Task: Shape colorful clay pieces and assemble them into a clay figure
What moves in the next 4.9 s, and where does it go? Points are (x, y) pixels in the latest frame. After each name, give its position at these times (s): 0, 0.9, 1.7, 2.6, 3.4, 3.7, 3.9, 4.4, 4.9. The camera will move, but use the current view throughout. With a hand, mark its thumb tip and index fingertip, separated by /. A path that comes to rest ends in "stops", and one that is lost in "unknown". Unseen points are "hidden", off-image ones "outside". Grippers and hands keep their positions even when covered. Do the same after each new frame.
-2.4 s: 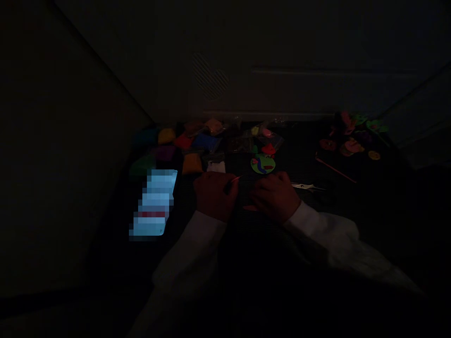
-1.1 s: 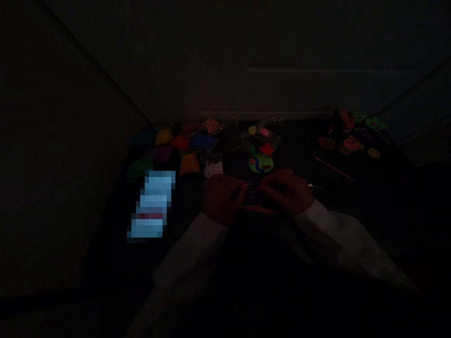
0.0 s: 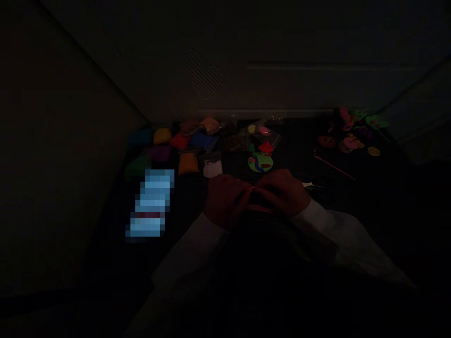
small lump of pink clay: (252, 188) (243, 182) stops
tiny pink clay ball: hidden (285, 174) (285, 176) (264, 187) hidden hidden hidden hidden hidden
left hand: (251, 192)/(251, 189) (242, 186)/(242, 183) (241, 185)/(241, 181) stops
right hand: (258, 191)/(258, 188) (287, 174)/(281, 168) (293, 169)/(289, 172) (264, 189)/(264, 186) (269, 197)/(260, 185) (266, 200)/(257, 189) (266, 200)/(259, 189) (265, 201)/(259, 188) (270, 195)/(262, 186)

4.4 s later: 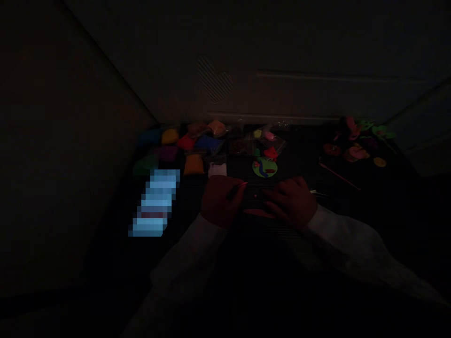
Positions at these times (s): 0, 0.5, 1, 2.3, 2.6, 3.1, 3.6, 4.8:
right hand: (269, 206)/(263, 193) (274, 201)/(266, 191) (273, 205)/(264, 194) (271, 206)/(264, 194) (275, 202)/(265, 192) (275, 198)/(269, 195) (277, 198)/(270, 193) (273, 199)/(265, 195)

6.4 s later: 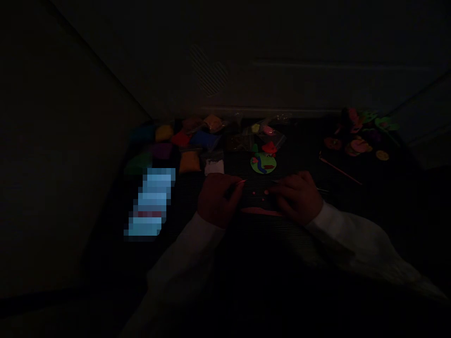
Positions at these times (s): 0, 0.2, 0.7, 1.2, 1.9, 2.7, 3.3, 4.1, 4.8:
small lump of pink clay: (243, 181) (243, 181) (244, 181) (243, 182) (243, 182) (252, 188) (257, 192) (258, 193) (251, 188)
left hand: (242, 186)/(241, 181) (243, 186)/(242, 181) (243, 186)/(241, 181) (243, 186)/(242, 182) (242, 186)/(241, 182) (251, 192)/(250, 187) (255, 196)/(256, 192) (257, 196)/(257, 193) (251, 192)/(250, 187)
right hand: (277, 197)/(268, 191) (276, 199)/(267, 192) (274, 199)/(267, 193) (271, 194)/(268, 192) (275, 198)/(267, 190) (267, 199)/(263, 195) stops

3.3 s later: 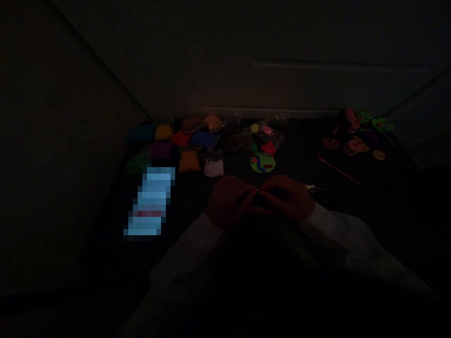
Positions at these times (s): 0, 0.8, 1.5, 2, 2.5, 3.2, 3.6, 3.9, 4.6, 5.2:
small lump of pink clay: (256, 191) (257, 192) (251, 187) (258, 191) (259, 192) (253, 180) (289, 25) (318, 11) hidden hidden
left hand: (255, 194)/(256, 191) (257, 195)/(257, 192) (250, 191)/(250, 186) (255, 194)/(257, 190) (256, 195)/(258, 191) (250, 184)/(252, 180) (276, 44)/(282, 32) (294, 18)/(287, 19) unknown
right hand: (262, 195)/(261, 192) (262, 196)/(260, 193) (265, 196)/(269, 192) (264, 195)/(262, 190) (264, 195)/(263, 193) (272, 178)/(265, 175) (376, 21)/(370, 27) unknown

